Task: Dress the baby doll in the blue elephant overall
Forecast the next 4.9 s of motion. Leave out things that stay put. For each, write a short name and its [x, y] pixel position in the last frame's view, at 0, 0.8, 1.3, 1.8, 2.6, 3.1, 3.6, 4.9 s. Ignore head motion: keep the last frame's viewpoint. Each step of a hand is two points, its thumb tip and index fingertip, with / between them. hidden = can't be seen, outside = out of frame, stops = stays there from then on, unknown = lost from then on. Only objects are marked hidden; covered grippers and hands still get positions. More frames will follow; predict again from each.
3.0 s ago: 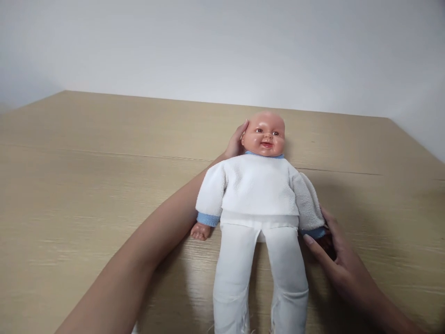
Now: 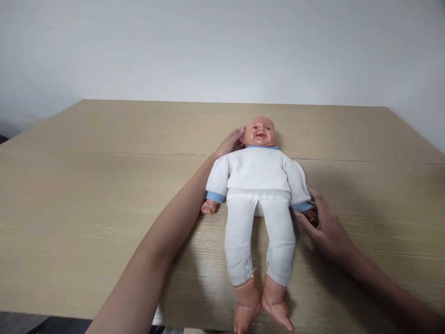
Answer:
blue elephant overall: hidden outside [298, 330] [295, 309] hidden [297, 294] [325, 254] [302, 254]
right hand: [294, 210]/[300, 187] [336, 282]/[337, 239] [331, 317]/[328, 304] [317, 286]/[307, 278] unknown

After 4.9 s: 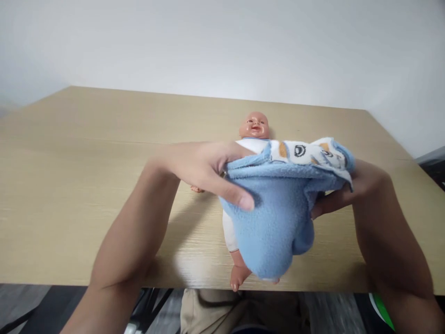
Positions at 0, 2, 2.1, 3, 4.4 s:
blue elephant overall: [278, 204] [284, 175] [285, 183] [264, 226] [255, 243]
left hand: [265, 218]/[259, 187] [261, 164]/[248, 186] [255, 174]/[255, 195] [240, 217]/[240, 210] [232, 249]/[231, 244]
right hand: [310, 223]/[293, 207] [273, 202]/[263, 192] unknown

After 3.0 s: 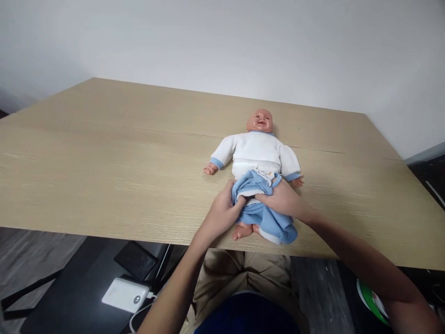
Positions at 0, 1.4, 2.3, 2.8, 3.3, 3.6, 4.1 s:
blue elephant overall: [264, 204] [256, 217] [253, 203] [259, 209] [261, 210] [269, 210] [270, 204]
left hand: [245, 194]/[245, 191] [237, 220]/[237, 217] [227, 197]/[228, 189] [237, 201]/[238, 175] [272, 200]/[259, 185] [271, 201]/[267, 185] [262, 207]/[264, 198]
right hand: [254, 191]/[246, 181] [247, 215]/[244, 206] [250, 214]/[246, 186] [267, 208]/[274, 197] [279, 201]/[279, 197] [288, 200]/[286, 197] [285, 199]/[286, 195]

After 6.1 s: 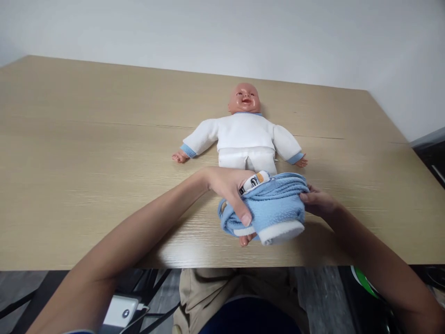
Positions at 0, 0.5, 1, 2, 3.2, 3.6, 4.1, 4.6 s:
blue elephant overall: [267, 205] [268, 205] [266, 202] [272, 226] [266, 212] [265, 207] [256, 206] [249, 197]
left hand: [246, 238]/[263, 228] [264, 216]/[262, 216] [277, 207]/[270, 208] [260, 228]/[267, 201] [269, 226]/[269, 191] [257, 214]/[250, 206] [236, 220]/[235, 193] [224, 176]/[228, 176]
right hand: [296, 201]/[285, 200] [309, 236]/[276, 212] [282, 219]/[273, 191] [282, 232]/[281, 221] [282, 217]/[287, 199] [281, 215]/[284, 207] [283, 185]/[286, 186] [272, 169]/[273, 175]

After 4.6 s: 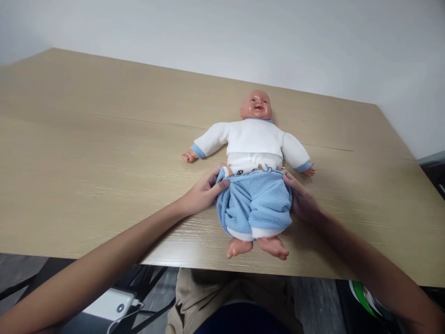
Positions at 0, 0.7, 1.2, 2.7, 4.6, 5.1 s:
blue elephant overall: [255, 201] [255, 202] [256, 194] [258, 185] [253, 184] [253, 187]
left hand: [232, 179]/[235, 178] [232, 171]/[236, 167] [234, 163]/[229, 165] [244, 144]/[240, 153] [230, 152]/[229, 156] [234, 150]/[227, 157]
right hand: [280, 176]/[280, 182] [280, 179]/[281, 184] [278, 174]/[280, 178] [277, 150]/[271, 153] [283, 164]/[286, 167] [283, 163]/[285, 163]

